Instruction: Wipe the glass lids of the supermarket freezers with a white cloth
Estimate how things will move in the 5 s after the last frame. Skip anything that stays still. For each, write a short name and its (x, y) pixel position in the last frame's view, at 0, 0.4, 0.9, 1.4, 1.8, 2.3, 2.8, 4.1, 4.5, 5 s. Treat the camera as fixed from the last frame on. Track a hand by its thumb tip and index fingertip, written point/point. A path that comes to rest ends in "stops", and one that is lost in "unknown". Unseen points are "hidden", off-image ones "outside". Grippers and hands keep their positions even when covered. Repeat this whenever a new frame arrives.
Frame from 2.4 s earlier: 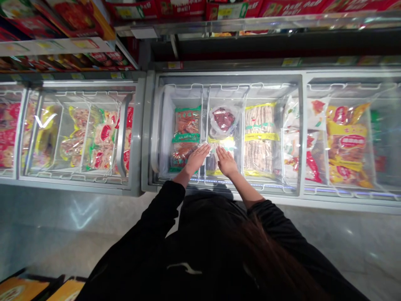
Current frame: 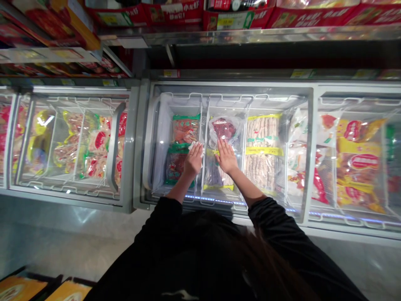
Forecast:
white cloth: (195, 148) (190, 133) (200, 134) (203, 129) (206, 126) (204, 122) (203, 118) (200, 95) (209, 93) (206, 91)
left hand: (201, 156)/(202, 145) (197, 142)/(199, 131) (202, 140)/(205, 128) (208, 137)/(212, 127) (211, 136)/(216, 125) (209, 131)/(215, 120) (207, 127)/(212, 115) (205, 102)/(208, 91) (212, 102)/(217, 93) (210, 100)/(214, 90)
right hand: (217, 154)/(219, 141) (215, 150)/(216, 137) (215, 150)/(216, 138) (215, 149)/(217, 137) (218, 141)/(222, 129) (216, 134)/(220, 122) (216, 135)/(220, 123) (220, 117)/(221, 107) stops

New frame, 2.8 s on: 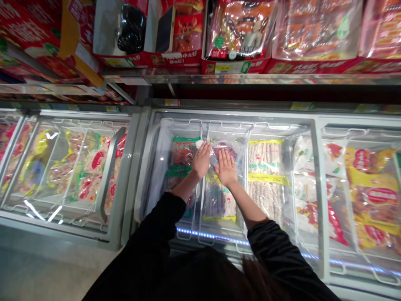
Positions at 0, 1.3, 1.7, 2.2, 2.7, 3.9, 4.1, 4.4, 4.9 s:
white cloth: (202, 146) (199, 123) (209, 122) (206, 120) (213, 125) (208, 127) (211, 142) (208, 135) (208, 143)
left hand: (206, 156)/(212, 144) (204, 131)/(208, 120) (212, 130)/(216, 122) (210, 128)/(214, 119) (215, 136)/(220, 124) (212, 135)/(215, 124) (216, 149)/(220, 139) (213, 144)/(218, 133) (213, 154)/(221, 142)
right hand: (215, 164)/(220, 152) (220, 146)/(221, 136) (220, 147)/(220, 135) (220, 146)/(220, 135) (227, 147)/(227, 133) (237, 151)/(238, 140) stops

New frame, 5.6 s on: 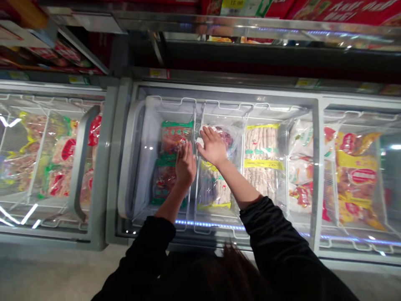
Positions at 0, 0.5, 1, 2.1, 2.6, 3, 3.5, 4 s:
white cloth: (202, 141) (207, 138) (223, 141) (216, 164) (218, 176) (207, 206) (200, 218) (196, 224)
left hand: (193, 157)/(190, 142) (194, 160)/(193, 143) (194, 160)/(194, 145) (188, 189)/(190, 175) (188, 189)/(190, 174) (188, 188)/(189, 174) stops
right hand: (198, 144)/(199, 130) (206, 146)/(208, 130) (217, 149)/(221, 133) (209, 175)/(213, 159) (210, 185)/(214, 169) (210, 215)/(201, 201) (204, 228)/(195, 213) (193, 231)/(189, 216)

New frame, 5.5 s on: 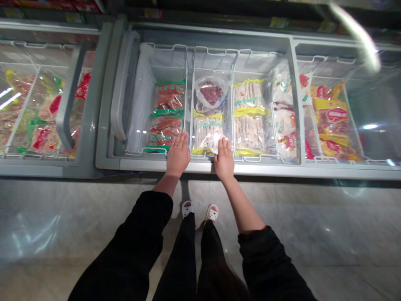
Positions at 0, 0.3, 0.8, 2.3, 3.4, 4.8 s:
white cloth: (218, 143) (219, 152) (213, 146) (214, 143) (221, 117) (212, 113)
left hand: (186, 148)/(190, 133) (197, 146)/(200, 131) (201, 144)/(205, 127) stops
right hand: (219, 157)/(220, 140) (222, 163)/(212, 148) (219, 156)/(207, 141) (216, 157)/(209, 141) (221, 128)/(214, 112) (213, 124)/(206, 108)

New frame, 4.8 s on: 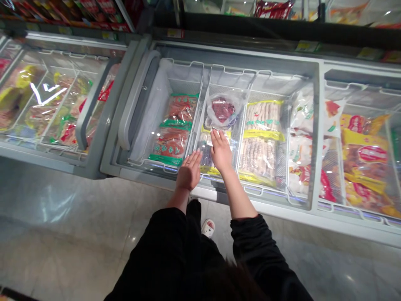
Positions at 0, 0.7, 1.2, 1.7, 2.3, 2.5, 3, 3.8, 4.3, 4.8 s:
white cloth: (215, 136) (208, 156) (212, 149) (223, 145) (221, 142) (212, 153) (214, 136) (230, 136) (218, 128) (226, 109)
left hand: (197, 167)/(203, 152) (197, 167)/(203, 153) (197, 167)/(204, 153) (197, 166)/(204, 154) (197, 166)/(204, 154) (198, 167)/(204, 154) (205, 131)/(211, 119) (209, 118)/(214, 105) stops
right hand: (214, 148)/(209, 131) (212, 164)/(204, 148) (213, 158)/(207, 142) (220, 154)/(219, 140) (219, 151)/(217, 135) (214, 162)/(208, 146) (216, 145)/(213, 129) (230, 146)/(226, 128) (221, 135)/(215, 118) (223, 118)/(221, 102)

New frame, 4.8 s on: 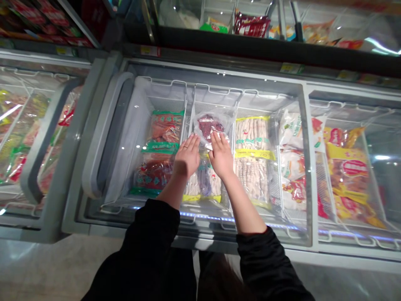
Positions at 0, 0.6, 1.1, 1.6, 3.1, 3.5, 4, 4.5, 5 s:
white cloth: (215, 140) (210, 131) (215, 126) (227, 124) (212, 120) (228, 111) (235, 113) (224, 110) (217, 98)
left hand: (197, 151)/(202, 137) (196, 151)/(203, 135) (195, 151)/(203, 135) (195, 151)/(203, 136) (204, 109)/(208, 97) (204, 110)/(206, 98) (205, 108)/(206, 98) (204, 109)/(209, 96) (204, 109)/(209, 97)
right hand: (213, 152)/(209, 133) (209, 142)/(204, 125) (216, 133)/(212, 117) (228, 132)/(223, 116) (215, 127)/(209, 111) (226, 117)/(225, 102) (235, 120)/(233, 104) (225, 117)/(218, 100) (217, 104)/(210, 89)

